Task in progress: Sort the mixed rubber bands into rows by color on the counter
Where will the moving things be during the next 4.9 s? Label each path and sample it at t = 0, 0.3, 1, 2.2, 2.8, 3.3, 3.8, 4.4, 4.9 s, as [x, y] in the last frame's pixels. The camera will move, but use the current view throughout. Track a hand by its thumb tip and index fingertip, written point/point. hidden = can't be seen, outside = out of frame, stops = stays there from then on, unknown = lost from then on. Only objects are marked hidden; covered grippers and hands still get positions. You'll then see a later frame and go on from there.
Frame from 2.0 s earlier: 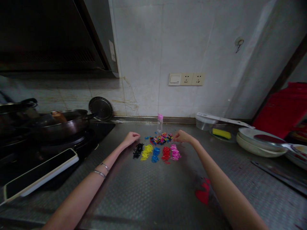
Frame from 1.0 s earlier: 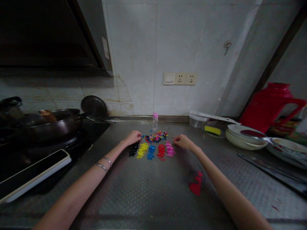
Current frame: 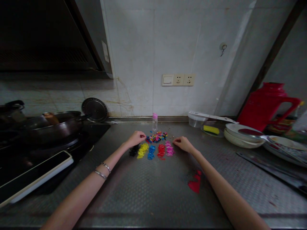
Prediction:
blue rubber band: [146, 137] [152, 144] hidden hidden hidden hidden hidden hidden hidden
black rubber band: hidden hidden hidden [164, 137] [157, 134] [138, 141] hidden hidden hidden
blue rubber band: hidden hidden [142, 137] [142, 137] [142, 137] [142, 137] [142, 137] [142, 136] [150, 141]
left hand: [145, 138]/[147, 139] [151, 144]/[153, 145] [137, 134]/[137, 137] [137, 134]/[136, 138] [136, 134]/[136, 138] [137, 134]/[137, 138] [138, 136]/[139, 138] [141, 137]/[142, 137] [149, 143]/[150, 144]
right hand: [175, 143]/[173, 144] [175, 143]/[173, 144] [175, 143]/[173, 142] [166, 137]/[165, 137] [158, 135]/[156, 135] [140, 142]/[138, 141] [163, 131]/[160, 130] [170, 132]/[168, 131] [168, 136]/[165, 134]

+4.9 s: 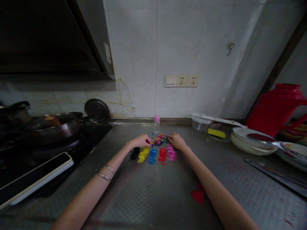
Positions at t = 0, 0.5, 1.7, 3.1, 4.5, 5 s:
yellow rubber band: hidden hidden [158, 136] [152, 140] hidden hidden
left hand: [150, 147]/[151, 147] [153, 149]/[154, 151] [140, 136]/[141, 137] [144, 137]/[144, 138] [150, 144]/[151, 145] [148, 141]/[150, 142]
right hand: [170, 138]/[167, 136] [170, 139]/[167, 138] [162, 138]/[160, 136] [154, 140]/[151, 139] [159, 136]/[157, 133] [157, 142]/[154, 139]

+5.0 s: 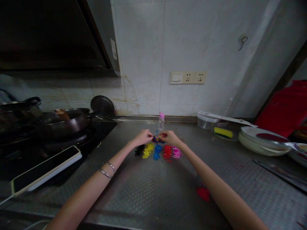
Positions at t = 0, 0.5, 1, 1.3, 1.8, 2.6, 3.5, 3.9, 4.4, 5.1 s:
black rubber band: [159, 136] [151, 137] hidden hidden hidden hidden hidden hidden hidden hidden
left hand: [152, 138]/[154, 139] [143, 135]/[145, 136] [140, 134]/[142, 135] [141, 135]/[143, 136] [141, 135]/[143, 136] [140, 134]/[142, 135] [140, 135]/[142, 136] [144, 137]/[144, 137] [151, 139]/[152, 139] [160, 135]/[160, 136]
right hand: [162, 139]/[158, 136] [154, 143]/[151, 141] [165, 139]/[162, 139] [166, 142]/[163, 142] [166, 141]/[162, 140] [153, 136]/[150, 135] [176, 138]/[172, 137] [180, 141]/[176, 140] stops

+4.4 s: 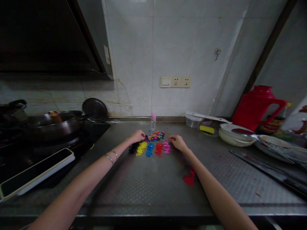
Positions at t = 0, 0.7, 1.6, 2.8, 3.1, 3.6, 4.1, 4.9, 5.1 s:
yellow rubber band: hidden hidden hidden hidden hidden [164, 131] [155, 134] hidden hidden
left hand: [144, 138]/[145, 138] [152, 134]/[152, 135] [143, 127]/[141, 132] [133, 127]/[135, 133] [134, 128]/[135, 133] [134, 128]/[135, 133] [134, 128]/[135, 133] [140, 135]/[140, 136] [143, 138]/[145, 135]
right hand: [171, 140]/[168, 139] [172, 139]/[169, 138] [174, 139]/[170, 138] [165, 133]/[163, 131] [165, 133]/[164, 133] [167, 131]/[165, 132] [157, 137]/[156, 137] [163, 140]/[162, 141] [165, 140]/[163, 140]

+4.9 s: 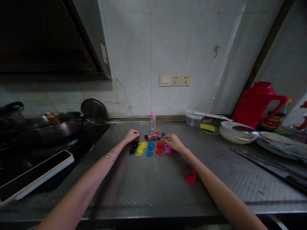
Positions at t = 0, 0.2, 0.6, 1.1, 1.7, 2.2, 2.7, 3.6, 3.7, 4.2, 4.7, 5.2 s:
red rubber band: hidden hidden [145, 135] [145, 129] [159, 140] hidden hidden hidden hidden hidden hidden hidden
black rubber band: hidden hidden hidden hidden hidden hidden hidden [164, 131] [162, 128] [136, 135] hidden hidden
left hand: [140, 134]/[140, 135] [143, 137]/[145, 135] [144, 136]/[145, 136] [144, 130]/[145, 131] [158, 141]/[159, 143] [133, 129]/[134, 134] [131, 130]/[133, 136] [131, 130]/[133, 135] [131, 130]/[133, 135] [130, 130]/[132, 135] [130, 130]/[133, 135] [132, 132]/[133, 135]
right hand: [164, 139]/[163, 140] [165, 139]/[164, 139] [167, 138]/[165, 138] [168, 138]/[166, 137] [169, 139]/[167, 138] [170, 140]/[167, 138] [168, 135]/[165, 134] [167, 132]/[164, 130] [164, 132]/[162, 129] [141, 138]/[137, 135] [169, 134]/[166, 130] [174, 139]/[170, 136]

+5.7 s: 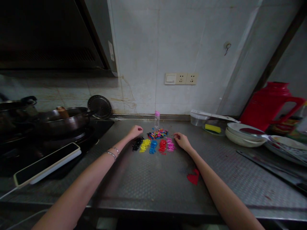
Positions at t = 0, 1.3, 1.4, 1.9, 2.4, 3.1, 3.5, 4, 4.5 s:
black rubber band: hidden hidden hidden hidden hidden [163, 134] [164, 132] [159, 131] [142, 136]
left hand: [142, 131]/[144, 131] [139, 133]/[140, 134] [137, 134]/[139, 135] [137, 134]/[138, 134] [137, 134]/[138, 133] [138, 131]/[138, 135] [137, 130]/[137, 134] stops
right hand: [177, 138]/[173, 135] [176, 139]/[173, 136] [176, 139]/[172, 136] [177, 138]/[173, 134] [166, 137]/[163, 136] [164, 136]/[164, 138] [165, 133]/[164, 134] [158, 131]/[158, 132] [143, 135]/[143, 135]

